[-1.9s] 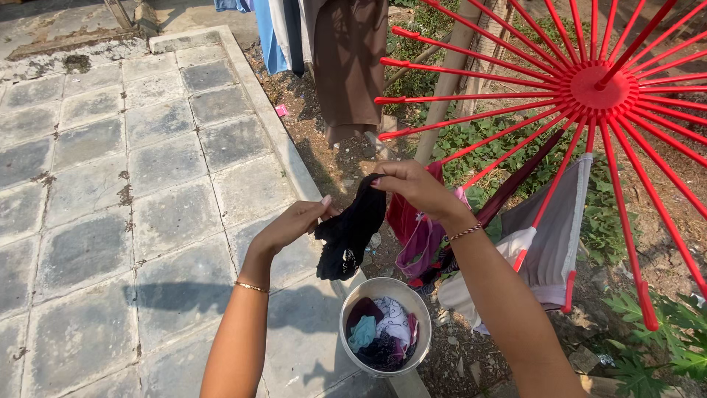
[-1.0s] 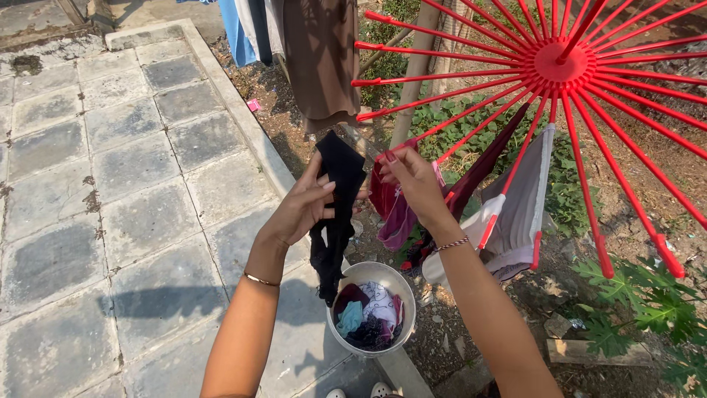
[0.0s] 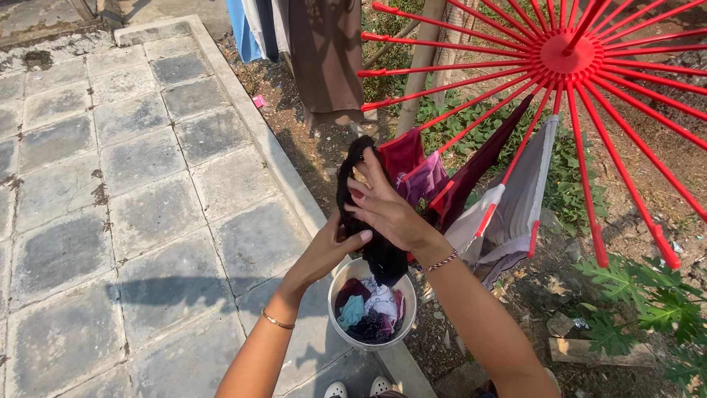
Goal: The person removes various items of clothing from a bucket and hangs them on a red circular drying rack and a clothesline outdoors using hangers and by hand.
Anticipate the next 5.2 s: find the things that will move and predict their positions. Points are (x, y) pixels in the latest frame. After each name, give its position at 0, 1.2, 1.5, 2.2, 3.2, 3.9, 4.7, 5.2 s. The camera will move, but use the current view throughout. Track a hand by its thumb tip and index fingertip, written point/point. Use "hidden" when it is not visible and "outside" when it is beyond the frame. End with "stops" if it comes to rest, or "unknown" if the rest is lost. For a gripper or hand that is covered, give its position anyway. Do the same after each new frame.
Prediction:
black underwear: (370, 232) (411, 276) (435, 304) (521, 268) (483, 283) (452, 282) (441, 281) (472, 264)
left hand: (364, 235)/(358, 209) (326, 236)/(323, 232) (431, 257)/(436, 280) (572, 225)/(586, 202) (501, 241)/(517, 229) (423, 327)/(432, 322) (363, 260)/(374, 264) (314, 273)/(325, 268)
right hand: (360, 196)/(369, 151) (447, 246)/(423, 225) (455, 285)/(445, 280) (557, 287)/(562, 264) (492, 326)/(491, 302) (419, 355)/(420, 348) (440, 369)/(445, 367) (378, 317)/(378, 302)

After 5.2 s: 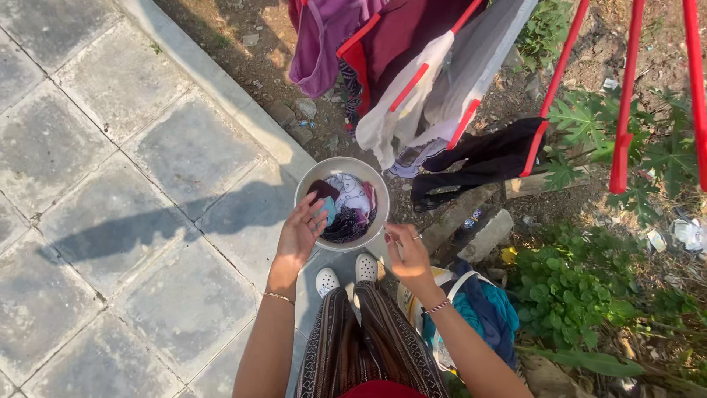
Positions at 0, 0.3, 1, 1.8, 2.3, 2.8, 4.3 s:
light blue underwear: (328, 210) (328, 210) (326, 220) (356, 194) (405, 213) (507, 280) (546, 155)
left hand: (304, 208)/(313, 195) (275, 248)/(285, 240) (281, 257)/(288, 250) (329, 179)/(333, 171) (417, 176)/(420, 159) (554, 256)/(576, 213) (519, 192)/(545, 151)
right hand: (394, 242)/(391, 228) (358, 246)/(354, 238) (331, 236)/(327, 233) (391, 194)/(383, 185) (428, 223)/(410, 205) (540, 287)/(560, 281) (541, 186)/(548, 169)

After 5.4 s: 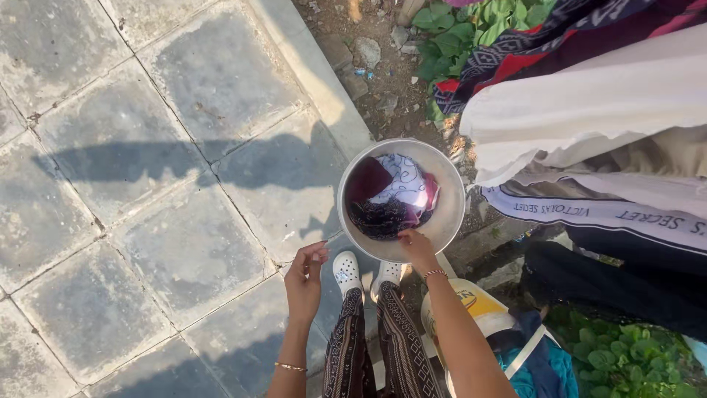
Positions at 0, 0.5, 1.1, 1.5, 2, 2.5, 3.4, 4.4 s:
maroon shorts: (367, 179) (368, 180) (371, 217) (372, 242) (471, 240) (617, 374) (705, 384) outside
left hand: (316, 255)/(322, 245) (322, 239)/(325, 231) (332, 241)/(337, 231) (350, 199)/(370, 197) (509, 288)/(503, 234) outside outside outside
right hand: (401, 238)/(400, 233) (377, 185)/(385, 166) (382, 224)/(381, 224) (400, 321)/(391, 303) (516, 258)/(521, 231) outside outside/(688, 355) outside

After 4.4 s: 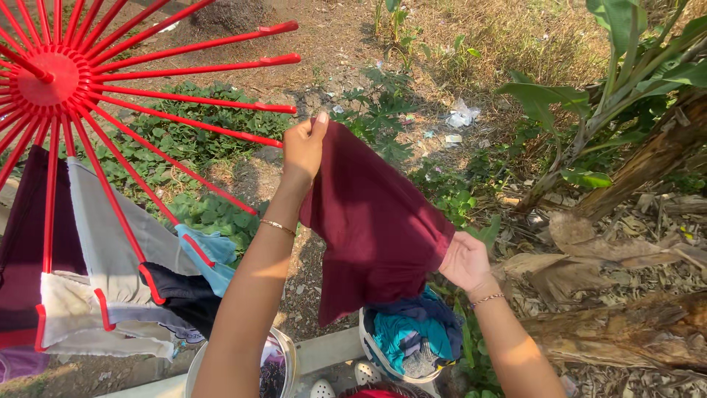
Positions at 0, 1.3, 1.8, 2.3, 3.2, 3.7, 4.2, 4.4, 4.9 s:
maroon shorts: (370, 221) (347, 177) (309, 123) (257, 305) (377, 142) (310, 184) (260, 163) (202, 192) (237, 203)
red circular drying rack: (50, 80) (73, 92) (96, 111) (108, 121) (43, 136) (45, 149) (36, 150) (13, 157) (46, 149)
left hand: (324, 117)/(328, 138) (266, 205)/(267, 197) (30, 307)/(15, 320) (234, 1)/outside (273, 175)/(260, 140) (264, 129)/(263, 131) (129, 90)/(124, 90) (80, 140)/(66, 119) (133, 122)/(88, 104)
right hand: (445, 232)/(422, 221) (318, 112)/(312, 98) (282, 44)/outside (166, 303)/(148, 293) (312, 119)/(306, 116) (289, 147)/(300, 137) (283, 152)/(275, 139) (273, 149)/(258, 132) (249, 156)/(243, 140)

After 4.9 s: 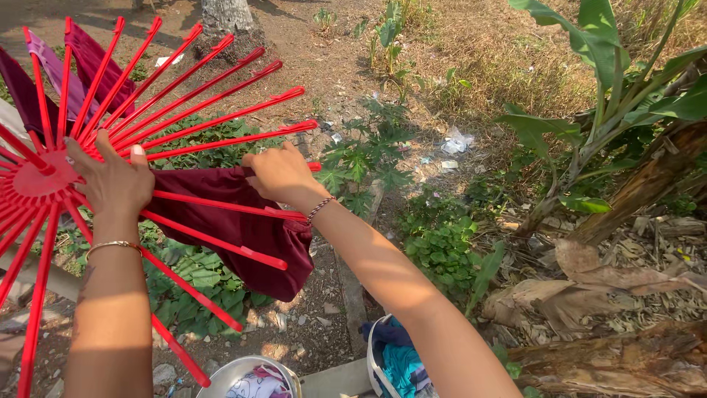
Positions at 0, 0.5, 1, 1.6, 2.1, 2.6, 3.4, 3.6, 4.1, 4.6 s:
maroon shorts: (237, 227) (267, 206) (281, 196) (298, 168) (293, 179) stops
purple underwear: hidden hidden hidden hidden hidden hidden hidden hidden (266, 350) outside
pink-red underwear with white trim: hidden hidden hidden (269, 349) (269, 349) (269, 349) (269, 349) (272, 338) (223, 364) outside
red circular drying rack: (46, 175) (48, 162) (66, 176) (39, 243) outside stops
left hand: (137, 148)/(95, 131) (135, 140)/(98, 128) (109, 86)/(126, 80) (106, 254)/(95, 209) outside outside outside outside outside outside
right hand: (251, 181)/(246, 165) (333, 161)/(338, 153) (334, 166)/(333, 153) (346, 161)/(366, 145) (276, 293)/(277, 265) (287, 389)/(278, 380) (302, 357)/(295, 328) (306, 342)/(311, 331) (280, 339)/(278, 335) outside

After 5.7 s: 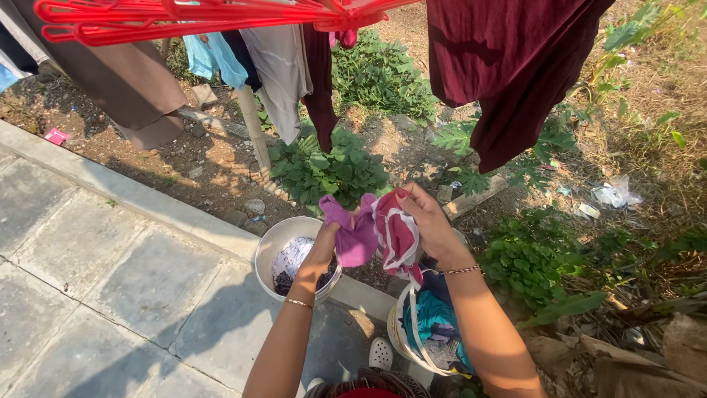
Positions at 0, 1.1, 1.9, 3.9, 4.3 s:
purple underwear: (351, 232) (328, 236) (276, 218) (294, 191) (300, 206)
pink-red underwear with white trim: (398, 234) (359, 217) (345, 259) (402, 85) (397, 117)
left hand: (341, 221)/(356, 215) (317, 204)/(347, 189) (282, 205)/(292, 209) (294, 170)/(310, 149) (301, 186)/(315, 169)
right hand: (401, 194)/(399, 201) (371, 230)/(371, 206) (353, 232)/(340, 225) outside outside/(382, 7)

